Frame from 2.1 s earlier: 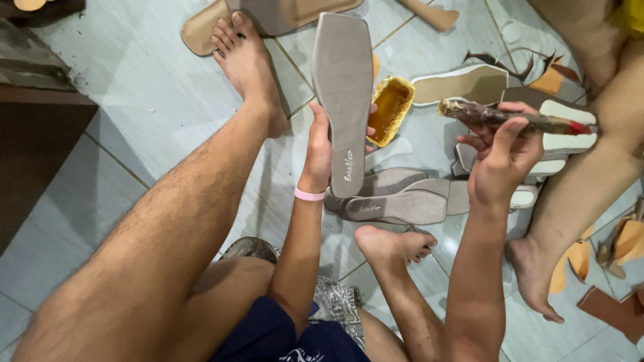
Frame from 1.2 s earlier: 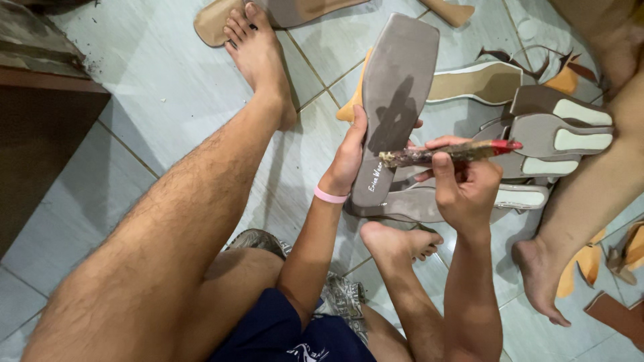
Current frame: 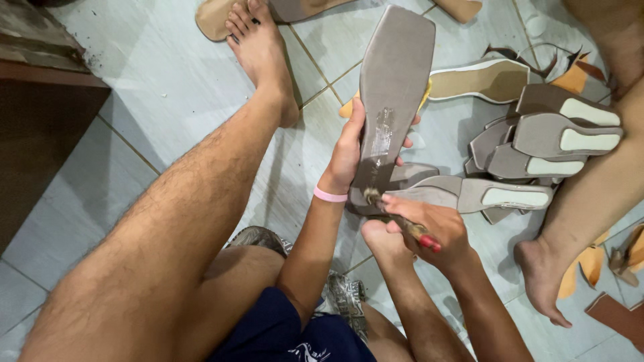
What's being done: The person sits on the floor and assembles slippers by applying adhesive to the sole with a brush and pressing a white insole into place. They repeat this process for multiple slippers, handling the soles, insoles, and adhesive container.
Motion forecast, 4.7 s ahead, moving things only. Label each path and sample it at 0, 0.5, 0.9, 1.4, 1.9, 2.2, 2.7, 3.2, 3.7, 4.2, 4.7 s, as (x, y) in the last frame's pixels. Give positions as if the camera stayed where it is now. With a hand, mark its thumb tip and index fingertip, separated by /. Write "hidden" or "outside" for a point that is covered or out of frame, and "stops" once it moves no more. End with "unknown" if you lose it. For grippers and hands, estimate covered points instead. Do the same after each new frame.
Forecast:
grey slipper sole: (390, 104) (400, 110) (403, 111) (410, 113) (407, 108) (410, 108) (402, 105) (409, 110) (410, 109) (408, 110) (403, 110)
red-tipped glue brush: (402, 219) (463, 166) (426, 160) (476, 153) (450, 160) (466, 161) (438, 177) (475, 156) (444, 161) (437, 182) (420, 214)
left hand: (354, 96)/(408, 98) (361, 103)/(418, 111) (367, 104)/(411, 114) (373, 105)/(421, 118) (367, 103)/(422, 115) (371, 104)/(423, 111) (362, 98)/(413, 98) (370, 105)/(421, 114) (371, 106)/(418, 116) (370, 103)/(417, 109) (366, 102)/(413, 105)
right hand: (390, 220)/(396, 207) (439, 164)/(450, 149) (413, 149)/(419, 142) (456, 157)/(467, 133) (435, 159)/(438, 144) (450, 162)/(458, 140) (420, 172)/(426, 161) (452, 149)/(460, 132) (420, 153)/(435, 143) (416, 173)/(425, 165) (400, 207)/(410, 195)

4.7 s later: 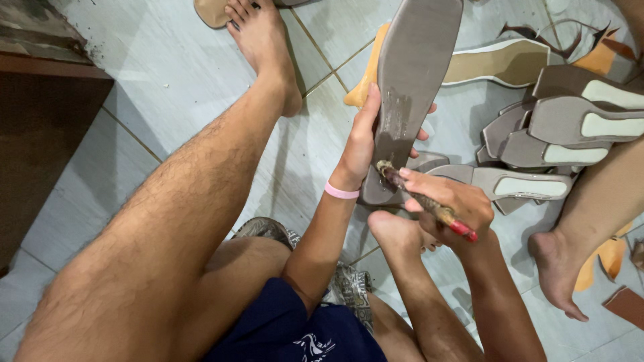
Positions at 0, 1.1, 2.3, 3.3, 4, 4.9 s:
grey slipper sole: (410, 93) (421, 94) (436, 96) (418, 97) (415, 98) (439, 104)
red-tipped glue brush: (427, 202) (434, 197) (480, 154) (458, 230) (431, 233) (503, 187)
left hand: (369, 84)/(421, 87) (377, 85)/(431, 87) (387, 91)/(439, 116) (374, 86)/(435, 91) (375, 89)/(432, 93) (392, 103)/(442, 115)
right hand: (405, 196)/(415, 182) (410, 188)/(424, 174) (455, 150)/(472, 132) (435, 224)/(443, 210) (410, 232)/(419, 221) (472, 175)/(490, 161)

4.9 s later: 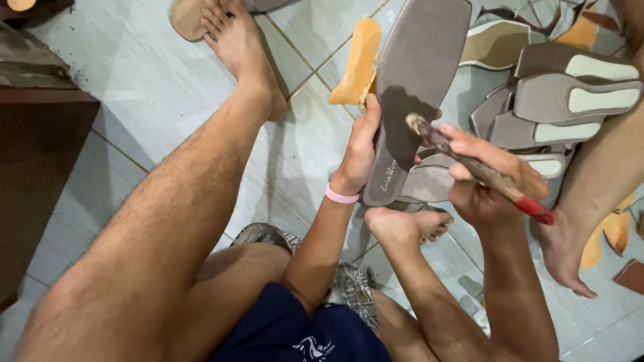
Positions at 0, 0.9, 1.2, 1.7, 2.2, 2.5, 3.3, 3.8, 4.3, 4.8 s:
grey slipper sole: (413, 94) (401, 90) (416, 100) (415, 100) (404, 94) (416, 97) (409, 98) (410, 99) (394, 95) (397, 96)
red-tipped glue brush: (479, 169) (431, 198) (466, 180) (462, 162) (446, 213) (470, 162) (450, 191) (466, 161) (431, 229) (426, 215)
left hand: (365, 97)/(418, 104) (355, 92)/(415, 92) (369, 98)/(425, 107) (368, 99)/(421, 112) (360, 88)/(419, 91) (372, 93)/(426, 107) (363, 91)/(422, 99) (367, 96)/(424, 108) (353, 90)/(412, 93) (356, 92)/(417, 96)
right hand: (447, 160)/(464, 145) (414, 198)/(422, 176) (435, 176)/(452, 153) (431, 159)/(448, 140) (421, 210)/(427, 193) (447, 154)/(464, 137) (427, 189)/(436, 171) (447, 153)/(457, 140) (412, 228)/(421, 212) (412, 214)/(420, 195)

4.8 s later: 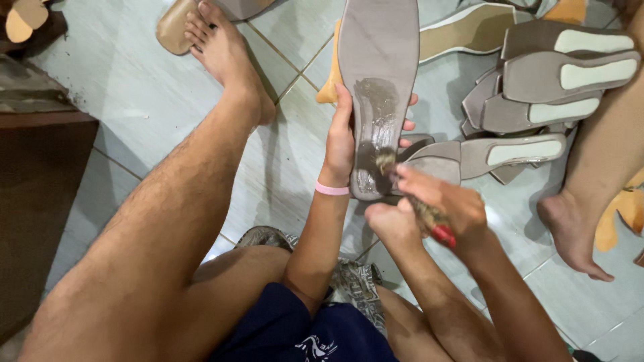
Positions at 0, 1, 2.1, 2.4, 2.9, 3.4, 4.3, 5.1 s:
grey slipper sole: (378, 84) (405, 92) (387, 91) (364, 100) (300, 132) (307, 133) (302, 137) (302, 137)
red-tipped glue brush: (416, 200) (439, 146) (421, 207) (480, 182) (495, 164) (499, 174) (485, 184) (367, 111)
left hand: (337, 84)/(399, 83) (362, 98)/(413, 105) (351, 92)/(406, 95) (334, 100)/(375, 101) (281, 122)/(294, 116) (305, 138)/(282, 118) (373, 202)/(384, 172) (375, 207)/(379, 177)
right hand: (403, 201)/(407, 181) (426, 140)/(432, 126) (401, 210)/(411, 190) (462, 188)/(457, 171) (484, 160)/(478, 156) (486, 180)/(490, 169) (470, 188)/(477, 170) (387, 125)/(362, 105)

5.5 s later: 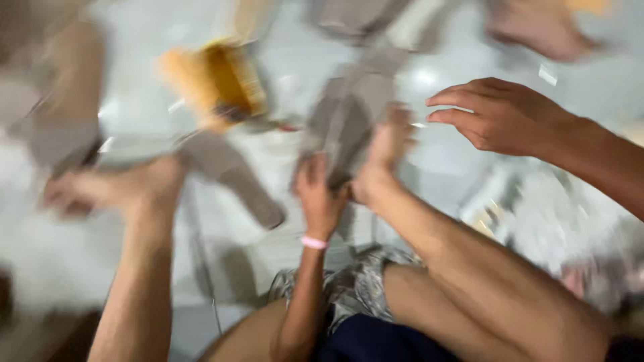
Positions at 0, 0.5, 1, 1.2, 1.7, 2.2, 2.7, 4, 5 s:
white insole insert: hidden (490, 199) (490, 199) (490, 199) (490, 199) (490, 199) (488, 197) (464, 156) (349, 225)
left hand: (346, 187)/(319, 155) (454, 196)/(461, 179) (448, 187)/(450, 170) (443, 187)/(444, 169) (446, 187)/(447, 168) (446, 193)/(444, 174) (448, 192)/(447, 174) (425, 211)/(426, 194) (340, 207)/(331, 174)
right hand: (465, 119)/(434, 115) (608, 237)/(636, 238) (554, 253)/(541, 251) (545, 251)/(530, 250) (530, 220)/(533, 220) (526, 224)/(531, 218) (466, 209)/(486, 198) (465, 164)/(452, 155) (366, 214)/(352, 218)

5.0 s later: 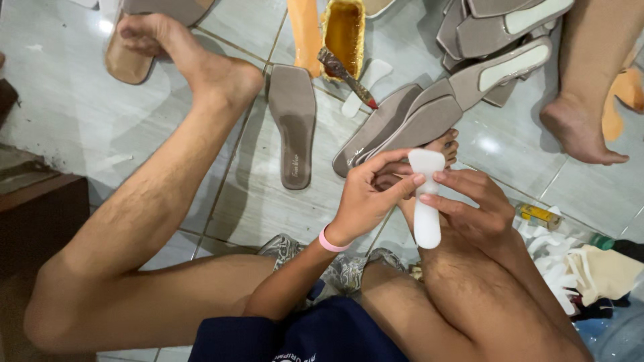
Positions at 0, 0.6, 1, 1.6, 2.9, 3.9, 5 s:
white insole insert: (427, 197) (389, 211) (323, 157) (304, 155) (295, 154) (293, 156) (298, 154)
left hand: (418, 181)/(416, 152) (401, 209)/(402, 178) (300, 206)/(281, 184) (307, 188)/(299, 174) (299, 185)/(278, 176) (302, 216)/(301, 190) (312, 211)/(309, 185)
right hand: (427, 199)/(424, 194) (415, 193)/(411, 166) (338, 127)/(340, 116) (308, 131)/(304, 124) (293, 136)/(293, 125) (292, 138)/(290, 125) (291, 137)/(287, 121)

